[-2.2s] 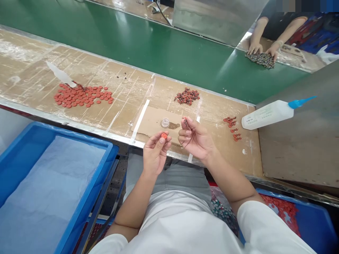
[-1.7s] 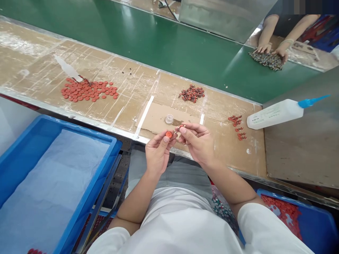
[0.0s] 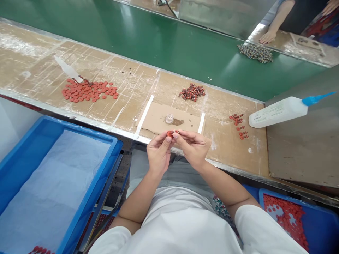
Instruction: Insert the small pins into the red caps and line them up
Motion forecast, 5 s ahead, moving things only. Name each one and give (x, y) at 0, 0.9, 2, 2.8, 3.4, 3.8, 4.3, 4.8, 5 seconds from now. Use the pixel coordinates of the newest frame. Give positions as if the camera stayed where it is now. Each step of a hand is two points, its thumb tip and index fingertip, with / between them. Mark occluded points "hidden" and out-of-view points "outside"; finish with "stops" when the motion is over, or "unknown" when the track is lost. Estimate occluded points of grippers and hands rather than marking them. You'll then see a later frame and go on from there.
red round cap: (169, 133) (172, 135) (177, 138) stops
small red and dark pin: (177, 132) (179, 133) (182, 137) (182, 137) (182, 138) (182, 138) (183, 137) stops
left hand: (170, 137)/(167, 132) (174, 140)/(168, 134) (177, 143)/(174, 136) (177, 142)/(170, 131) (175, 141)/(168, 133) stops
right hand: (175, 137)/(177, 132) (176, 138)/(179, 133) (180, 140)/(185, 139) (180, 138)/(183, 138) (179, 140)/(183, 137) (178, 139)/(182, 136) (180, 139)/(183, 136) (182, 139)/(185, 135) (182, 139)/(185, 134)

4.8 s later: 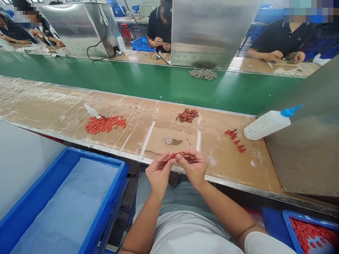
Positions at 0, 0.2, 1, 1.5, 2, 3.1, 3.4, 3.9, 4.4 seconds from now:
red round cap: (174, 155) (173, 157) (171, 163) (172, 161) (173, 168) (171, 171) stops
small red and dark pin: (180, 153) (180, 154) (176, 160) (176, 158) (174, 161) (171, 163) stops
left hand: (174, 160)/(167, 153) (172, 160)/(166, 153) (171, 163)/(166, 157) (173, 165)/(165, 156) (171, 170)/(162, 152) (168, 171)/(151, 149) (168, 172)/(149, 149) (170, 174)/(154, 152) (172, 175)/(158, 153)
right hand: (178, 157)/(181, 153) (178, 157)/(181, 153) (173, 162)/(174, 152) (175, 163)/(177, 156) (173, 167)/(173, 159) (170, 167)/(169, 161) (170, 168)/(169, 162) (173, 169)/(172, 162) (173, 170)/(172, 163)

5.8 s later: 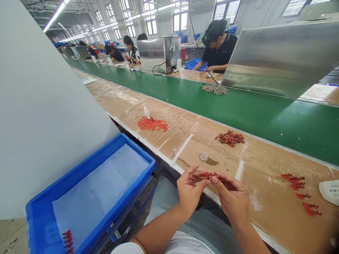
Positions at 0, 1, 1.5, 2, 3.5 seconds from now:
red round cap: (208, 176) (209, 178) (209, 178) (209, 179) (214, 179)
small red and dark pin: (214, 175) (216, 178) (216, 179) (216, 179) (222, 180)
left hand: (210, 182)/(200, 166) (208, 182)/(203, 171) (209, 182)/(204, 172) (209, 182)/(204, 171) (212, 181)/(206, 169)
right hand: (213, 181)/(217, 174) (212, 181)/(219, 177) (212, 182)/(217, 178) (212, 182)/(217, 178) (218, 183)/(226, 178)

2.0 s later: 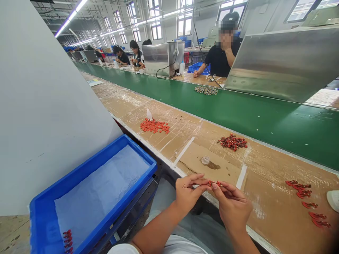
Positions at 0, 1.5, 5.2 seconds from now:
right hand: (213, 186)/(219, 183) (219, 188)/(227, 183) unknown

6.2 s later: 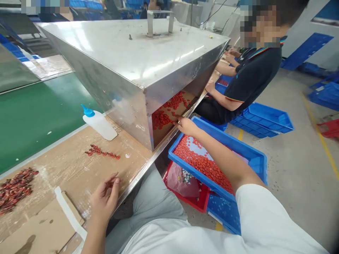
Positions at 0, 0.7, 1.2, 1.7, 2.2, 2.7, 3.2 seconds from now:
right hand: (174, 123)/(173, 117) (155, 114)/(158, 107) (164, 104)/(162, 102) (156, 112)/(158, 108) (164, 107)/(166, 109) (164, 129)/(164, 127) (160, 129)/(163, 130)

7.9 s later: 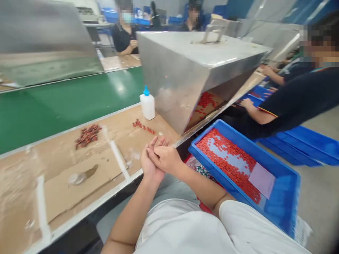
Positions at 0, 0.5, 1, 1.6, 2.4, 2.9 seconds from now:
small handful of red caps: hidden (120, 174) (93, 189) (74, 214) outside outside
red round cap: hidden hidden (102, 186) (88, 203) outside hidden
left hand: (149, 145)/(157, 138) (108, 165)/(110, 154) (76, 183)/(81, 168) (51, 214)/(54, 196) outside outside
right hand: (149, 151)/(155, 159) (120, 158)/(113, 160) (107, 184)/(102, 174) (90, 206)/(90, 196) outside unknown

